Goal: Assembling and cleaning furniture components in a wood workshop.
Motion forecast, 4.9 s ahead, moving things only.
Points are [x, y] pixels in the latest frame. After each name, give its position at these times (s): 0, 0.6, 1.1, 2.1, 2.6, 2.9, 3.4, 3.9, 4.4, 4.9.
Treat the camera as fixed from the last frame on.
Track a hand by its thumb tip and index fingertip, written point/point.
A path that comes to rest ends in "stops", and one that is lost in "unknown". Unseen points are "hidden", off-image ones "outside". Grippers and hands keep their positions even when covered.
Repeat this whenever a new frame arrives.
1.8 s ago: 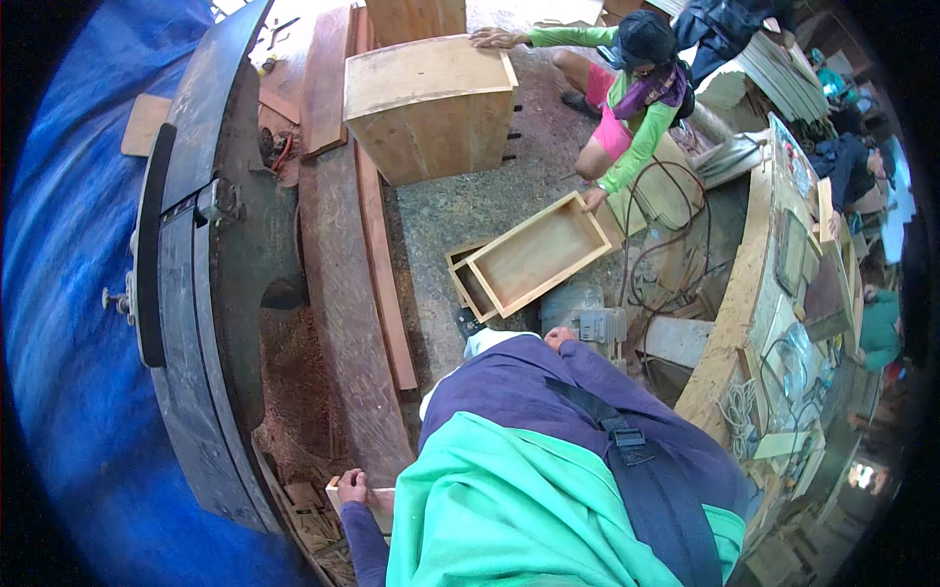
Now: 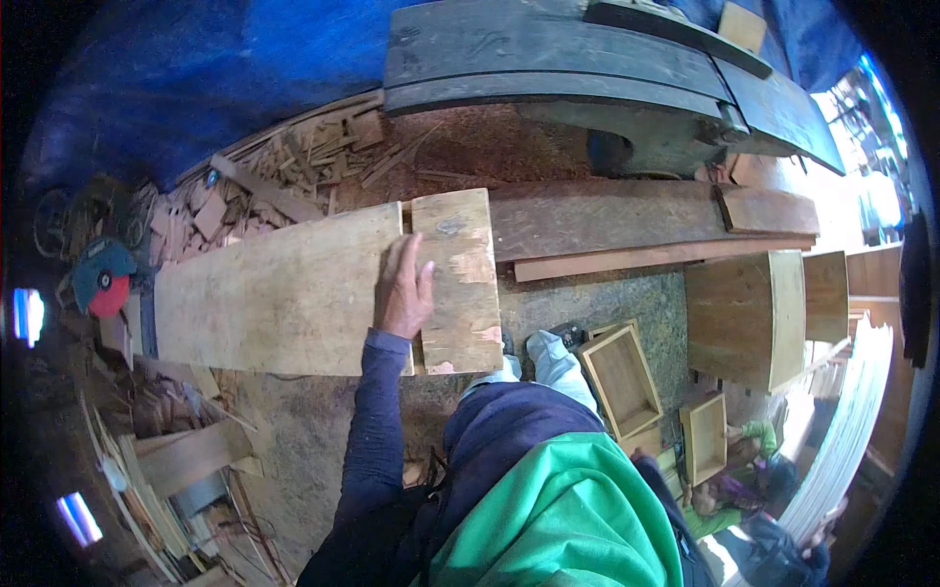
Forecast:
left hand: [440, 265]/[432, 235] [575, 375]/[594, 367] [708, 408]/[733, 386] [647, 355]/[660, 360] [638, 260]/[635, 255] [625, 322]/[622, 318] [604, 327]/[605, 323] [585, 320]/[586, 317] [594, 305]/[594, 303] [596, 316]/[594, 313]
right hand: [624, 456]/[635, 452] [546, 380]/[556, 343] [622, 361]/[626, 354] [594, 419]/[591, 426] [495, 409]/[489, 404] [486, 427]/[484, 421] [469, 430]/[468, 423] [472, 425]/[470, 421] [486, 430]/[486, 427] [489, 438]/[485, 433]

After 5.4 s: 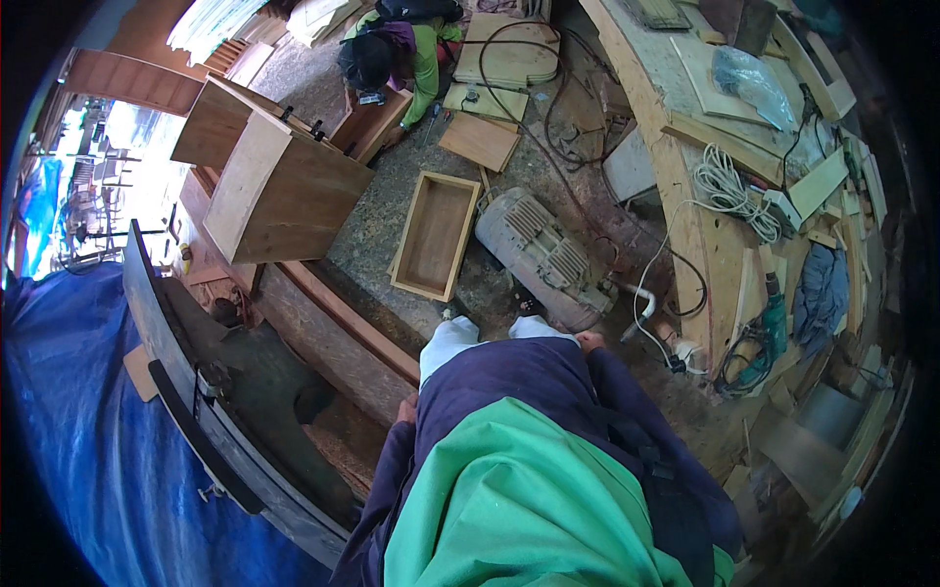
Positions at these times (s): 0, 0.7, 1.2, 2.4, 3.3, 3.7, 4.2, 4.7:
left hand: [425, 403]/[425, 397] [427, 414]/[432, 404] [413, 427]/[418, 419] [418, 313]/[419, 310] [458, 335]/[457, 326] [467, 320]/[467, 319] [466, 212]/[467, 216] [461, 232]/[460, 235]
right hand: [575, 335]/[572, 336] [567, 330]/[567, 332] [572, 332]/[572, 332] [563, 381]/[561, 379] [686, 329]/[686, 328] [704, 238]/[712, 237] [720, 228]/[725, 230] [719, 227]/[727, 228]

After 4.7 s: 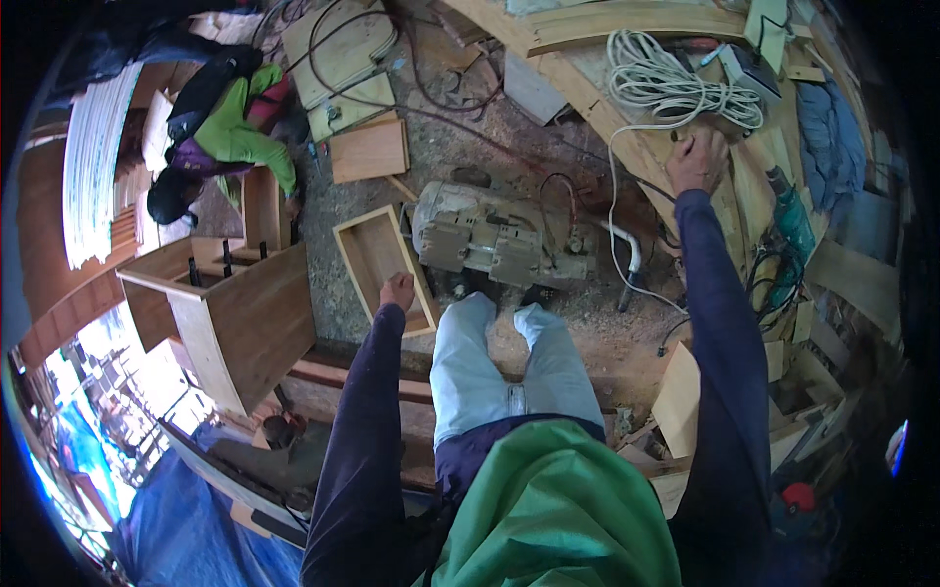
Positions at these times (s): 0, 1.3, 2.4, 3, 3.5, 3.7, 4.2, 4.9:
dusty grey air compressor: [502, 238] [493, 257] [498, 255] [491, 246] [493, 253] [500, 257] [508, 245] [515, 238]
left hand: [409, 275]/[411, 275] [407, 205]/[409, 213] [417, 195]/[417, 202] [402, 186]/[399, 195] [407, 195]/[403, 198] [413, 201]/[413, 199] [439, 161]/[434, 166] [457, 146]/[447, 148]

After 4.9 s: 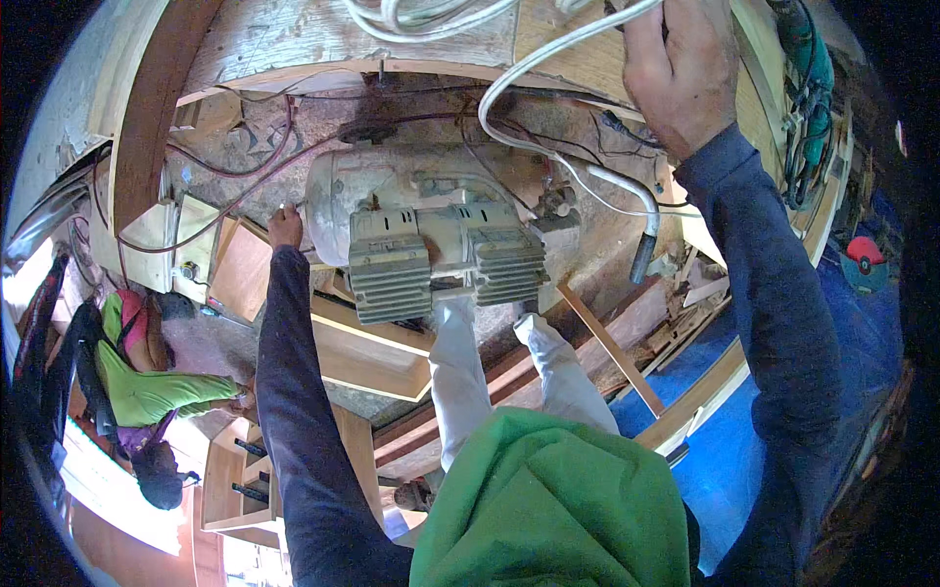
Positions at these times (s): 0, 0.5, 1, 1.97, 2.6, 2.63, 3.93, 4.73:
left hand: [297, 204]/[292, 213] [286, 194]/[286, 208] [289, 202]/[289, 215] [287, 183]/[284, 194] [478, 383]/[478, 375] [488, 390]/[488, 382] [533, 292]/[519, 290] [559, 311]/[549, 309]
right hand: outside outside [666, 1]/outside [680, 11]/[694, 5] outside [656, 5]/outside [681, 225]/[680, 224] [692, 198]/[696, 198]

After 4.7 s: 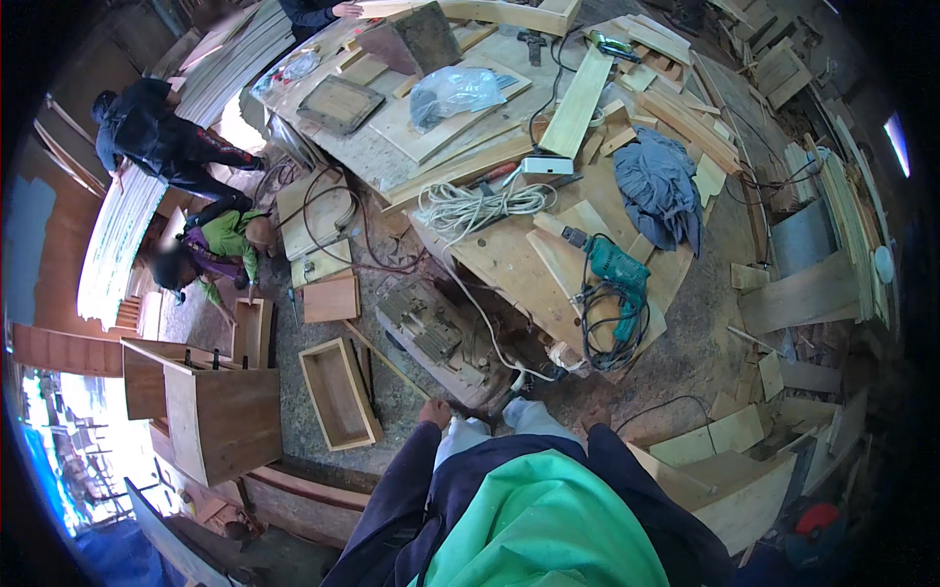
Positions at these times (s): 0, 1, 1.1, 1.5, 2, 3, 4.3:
left hand: [447, 405]/[444, 406] [421, 419]/[419, 420] [422, 419]/[421, 420] [420, 437]/[418, 438] [439, 422]/[439, 424] [518, 404]/[511, 394] [475, 402]/[470, 401]
right hand: [587, 416]/[590, 417] [573, 423]/[572, 425] [572, 422]/[572, 426] [571, 434]/[573, 439] [581, 439]/[583, 445] [620, 444]/[620, 443] [609, 425]/[610, 424]

